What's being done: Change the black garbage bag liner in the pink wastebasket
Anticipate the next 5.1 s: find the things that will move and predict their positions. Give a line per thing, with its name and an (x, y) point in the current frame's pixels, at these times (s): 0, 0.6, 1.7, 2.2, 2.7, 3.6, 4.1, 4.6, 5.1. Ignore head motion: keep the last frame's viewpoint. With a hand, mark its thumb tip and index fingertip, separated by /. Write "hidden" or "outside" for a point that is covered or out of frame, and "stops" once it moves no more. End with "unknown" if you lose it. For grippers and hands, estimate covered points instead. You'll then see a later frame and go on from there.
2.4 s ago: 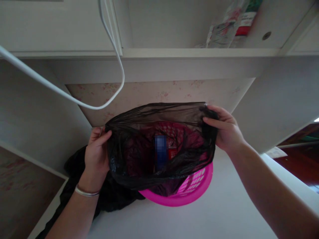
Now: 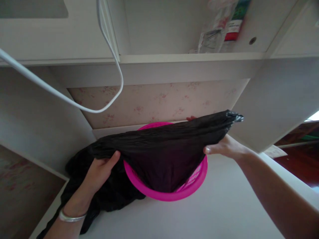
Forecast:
black garbage bag filled with trash: (167, 154) (154, 166) (173, 112) hidden hidden (163, 190) (165, 186) (170, 195) (173, 195)
pink plastic wastebasket: (167, 173) (167, 173) (165, 170) (158, 145) (166, 131) stops
right hand: (201, 152)/(188, 123) (145, 163)/(144, 155) (176, 60)/(167, 62) unknown

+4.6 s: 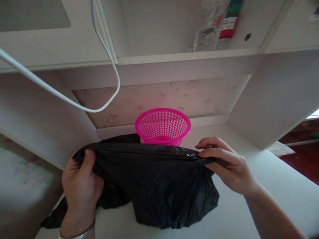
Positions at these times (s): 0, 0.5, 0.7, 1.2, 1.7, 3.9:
black garbage bag filled with trash: (164, 185) (167, 184) (163, 186) (166, 184) (167, 180) (161, 178)
left hand: (95, 148)/(92, 148) (92, 149)/(93, 151) (86, 149)/(88, 150) (86, 145)/(86, 147) (84, 143)/(82, 143) (93, 163)/(98, 152)
right hand: (205, 159)/(200, 157) (219, 164)/(222, 157) (216, 189)/(219, 184) (267, 191)/(274, 192) (248, 165)/(250, 143) (229, 169)/(210, 136)

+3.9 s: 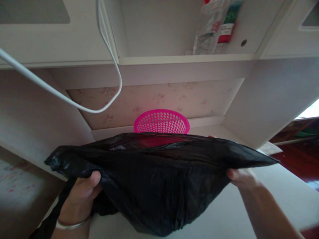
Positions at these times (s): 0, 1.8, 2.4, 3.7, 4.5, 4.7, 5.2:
black garbage bag filled with trash: (164, 181) (175, 202) (174, 204) (170, 196) (173, 200) (170, 199) (168, 199)
left hand: (92, 167)/(98, 155) (177, 191)/(175, 201) (167, 181)/(167, 181) (169, 203)/(183, 196) (167, 201)/(172, 200) (155, 191)/(158, 191) (142, 194)/(143, 195)

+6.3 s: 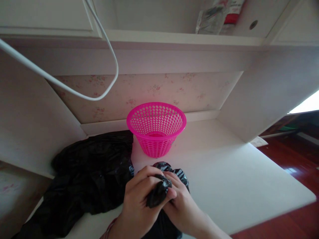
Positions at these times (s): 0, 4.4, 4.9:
black garbage bag filled with trash: (164, 196) (252, 155) (252, 155)
empty black garbage bag: (87, 181) hidden (16, 150)
right hand: (157, 195)/(153, 191) (139, 136)/(141, 108) (93, 124)/(91, 120)

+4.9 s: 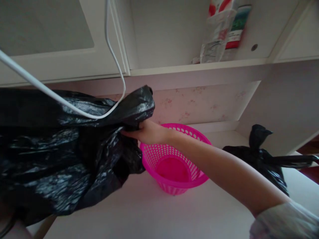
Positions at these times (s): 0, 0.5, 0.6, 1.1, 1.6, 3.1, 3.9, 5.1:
empty black garbage bag: (75, 149) (143, 105) (157, 104) (168, 115) (166, 136) (175, 159) (176, 161) (179, 159)
right hand: (120, 133)/(118, 131) (176, 88)/(178, 90) (188, 85)/(191, 86) (189, 115)/(184, 112) (228, 122)/(219, 123) (222, 160)/(216, 148) (224, 148)/(220, 142) (194, 125)/(193, 126)

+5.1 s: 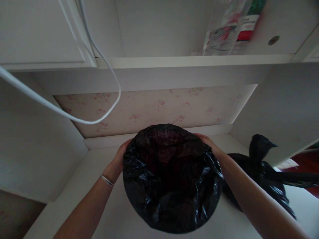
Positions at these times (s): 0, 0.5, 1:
empty black garbage bag: (172, 178) (172, 183) (170, 187)
right hand: (190, 135)/(189, 136) (207, 140)/(202, 139) unknown

